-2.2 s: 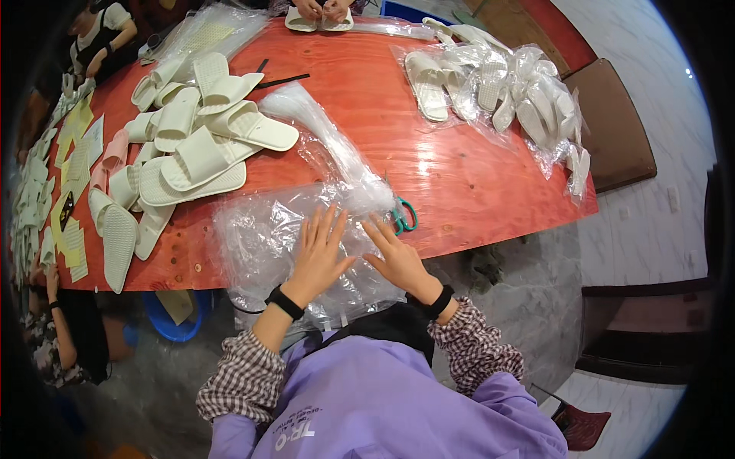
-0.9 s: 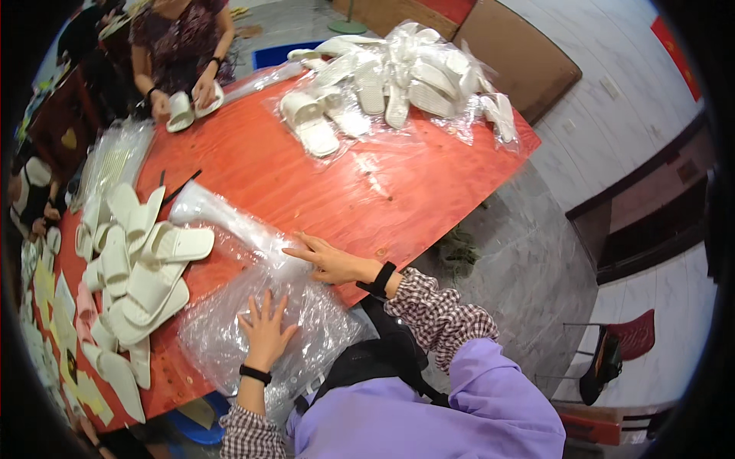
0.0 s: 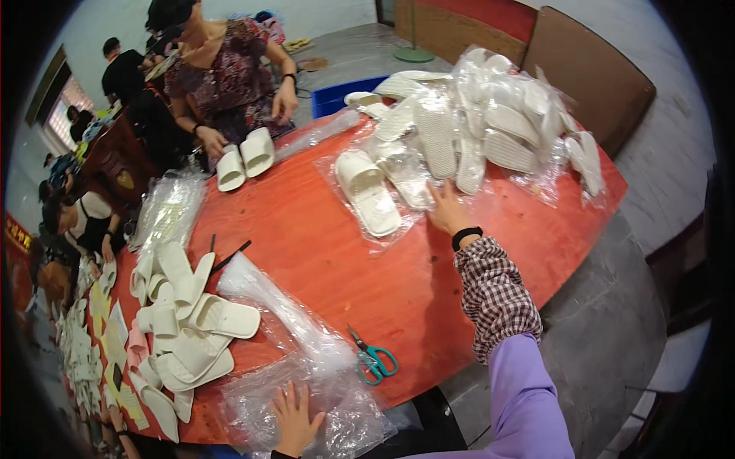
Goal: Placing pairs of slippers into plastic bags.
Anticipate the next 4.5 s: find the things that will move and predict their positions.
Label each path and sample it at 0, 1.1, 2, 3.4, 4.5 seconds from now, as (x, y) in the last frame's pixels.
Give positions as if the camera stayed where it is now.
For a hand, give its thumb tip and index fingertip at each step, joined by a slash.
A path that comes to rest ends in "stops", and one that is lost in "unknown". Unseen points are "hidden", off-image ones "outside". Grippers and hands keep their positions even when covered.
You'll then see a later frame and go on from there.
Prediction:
flat stack of clear plastic bags: (304, 413) (297, 395) (312, 389) (315, 393) (319, 399)
bagged pair of white slippers: (408, 178) hidden (298, 296) (80, 292) hidden
left hand: (321, 416)/(300, 391) (345, 385)/(322, 369) (345, 385)/(318, 365) (347, 392)/(324, 368) (264, 371)/(258, 360)
right hand: (424, 215)/(422, 184) (330, 245)/(323, 236) (360, 259)/(354, 243) (34, 288)/(28, 282) (367, 369)/(371, 342)

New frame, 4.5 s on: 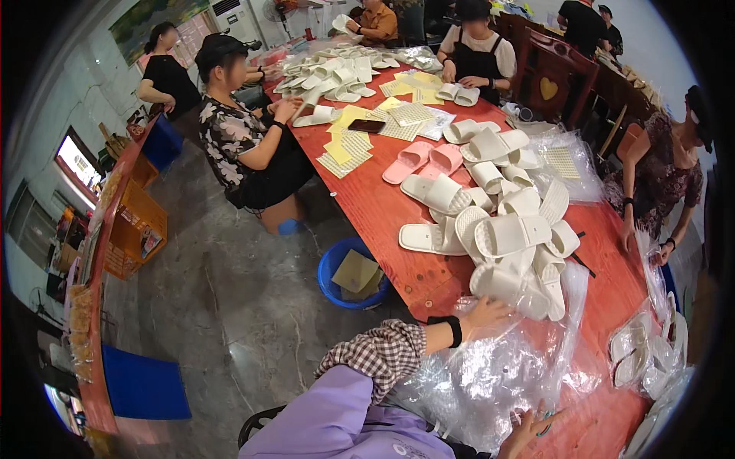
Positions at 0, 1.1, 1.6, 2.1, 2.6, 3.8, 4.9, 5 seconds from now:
left hand: (501, 325)/(509, 316) (443, 372)/(473, 356) (547, 336)/(569, 312) (517, 388)/(545, 372) (487, 406)/(520, 387) (430, 323)/(434, 297) (415, 304)/(416, 302) (413, 301)/(414, 297)
right hand: (529, 412)/(541, 405) (507, 434)/(523, 416) (490, 435)/(511, 405) (489, 434)/(513, 416) (542, 401)/(558, 379) (533, 406)/(553, 381) (456, 454)/outside (450, 449)/outside

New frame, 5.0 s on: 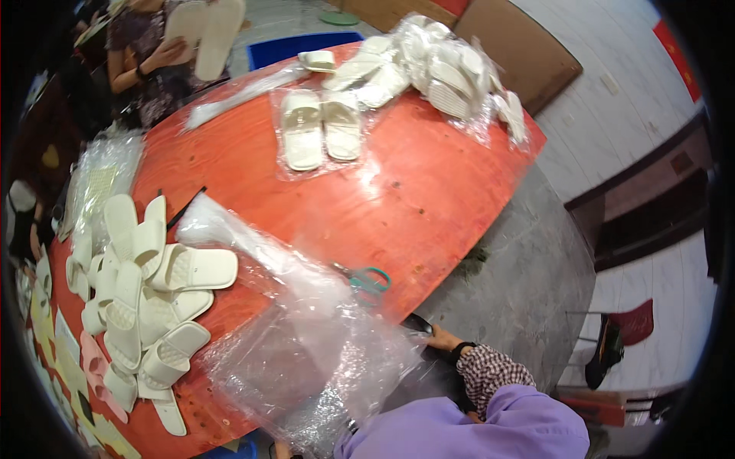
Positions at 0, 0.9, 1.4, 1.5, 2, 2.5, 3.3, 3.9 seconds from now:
teal-handled scissors: (365, 279) (365, 279) (365, 279) (365, 279) (365, 279) (365, 279) (388, 254) (326, 330)
flat stack of clear plastic bags: (308, 367) (308, 367) (316, 372) (306, 383) (299, 370) (285, 377) (304, 365) (299, 365)
left hand: (241, 392)/(239, 384) (289, 413)/(284, 405) (261, 422)/(277, 405) (263, 427)/(276, 411) (275, 417)/(267, 408) (336, 388)/(324, 369) (306, 363)/(288, 334) (306, 354)/(274, 330)
right hand: (414, 339)/(427, 329) (453, 358)/(460, 346) (362, 359)/(345, 337) (335, 378)/(307, 360) (322, 383)/(297, 355) (323, 363)/(298, 343) (399, 264)/(403, 250) (348, 324)/(341, 314)

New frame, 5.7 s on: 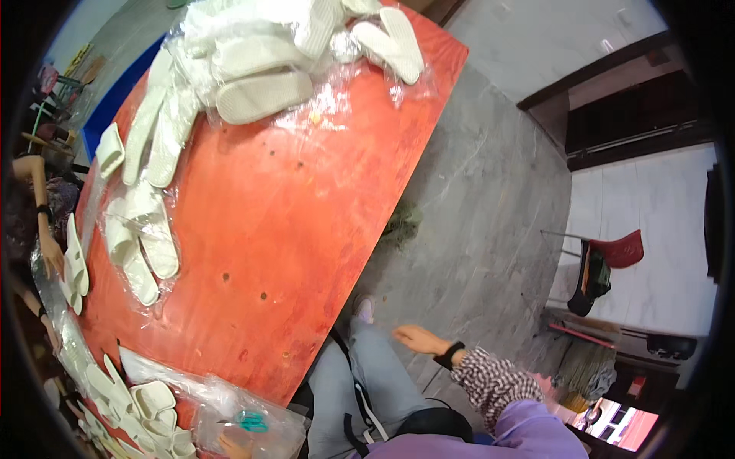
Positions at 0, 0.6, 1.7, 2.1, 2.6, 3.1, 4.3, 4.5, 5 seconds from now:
bagged pair of white slippers: (262, 94) (262, 94) (262, 94) (262, 94) (262, 94) (262, 94) (284, 68) (249, 131) (141, 243)
bagged pair of white slippers: hidden hidden (357, 5) (357, 5) (357, 5) (357, 5) (346, 34) (335, 78) (236, 172)
left hand: (285, 398)/(251, 392) (274, 420)/(253, 415) (382, 218)/(367, 215) (457, 210)/(440, 207) (439, 200)/(422, 197) (369, 242)/(353, 243) (308, 74)/(286, 45) (283, 132)/(254, 95) (205, 254)/(165, 248)
right hand: (401, 338)/(395, 332) (513, 342)/(505, 337) (534, 288)/(529, 290) (569, 214)/(563, 216) (561, 191)/(555, 193) (499, 75)/(489, 73) (324, 18)/(314, 21) (314, 51)/(301, 56) (228, 142)/(203, 153)

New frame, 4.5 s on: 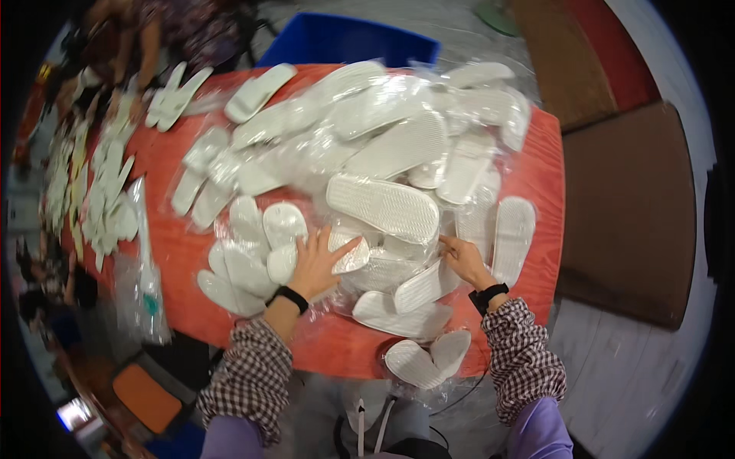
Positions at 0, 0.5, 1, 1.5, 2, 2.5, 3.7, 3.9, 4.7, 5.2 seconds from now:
bagged pair of white slippers: (427, 358) (427, 358) (427, 358) (427, 358) (427, 358) (427, 358) (404, 301) (383, 283) (288, 319) (288, 319)
bagged pair of white slippers: (491, 103) (491, 103) (502, 98) (472, 128) stops
bagged pair of white slippers: (316, 257) (187, 227) (190, 220) (190, 220) (190, 220) (190, 220) hidden hidden hidden hidden
bagged pair of white slippers: (413, 298) (232, 316) (245, 326) (274, 315) (348, 303) (268, 262) (281, 289) (283, 283) hidden hidden
bagged pair of white slippers: hidden hidden (464, 122) (414, 197) (373, 210) hidden hidden hidden hidden hidden
left hand: (340, 276)/(360, 235) (211, 273)/(198, 242) (244, 316)/(225, 299) (237, 335)/(230, 314) (299, 282)/(283, 262) (243, 278)/(239, 254) (296, 332)/(291, 329) (295, 328)/(291, 326) (239, 367)/(242, 358) (227, 393)/(230, 386)
right hand: (448, 253)/(441, 240) (275, 269)/(259, 251) (490, 126)/(505, 97) (435, 214)/(438, 181) (362, 247)/(357, 212) (272, 295)/(260, 250) (417, 320)/(451, 283) (402, 293)/(427, 258) (214, 279)/(180, 260) (369, 447)/(369, 442)

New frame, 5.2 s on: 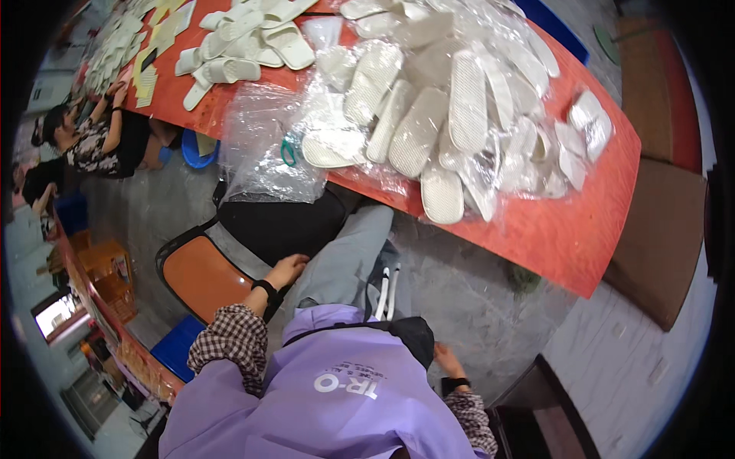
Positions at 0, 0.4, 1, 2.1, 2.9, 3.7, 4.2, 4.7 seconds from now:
left hand: (303, 266)/(305, 259) (285, 232)/(286, 231) (252, 178)/(264, 182) (253, 162)/(261, 180) (214, 203)/(222, 204) (124, 167)/(120, 177) (157, 136)/(152, 150) (168, 156)/(167, 159)
right hand: (429, 347)/(426, 344) (383, 355)/(376, 350) (360, 323)/(355, 332) (315, 254)/(318, 261) (286, 238)/(293, 224) (302, 281)/(313, 266) (472, 384)/(479, 379) (421, 227)/(431, 207)

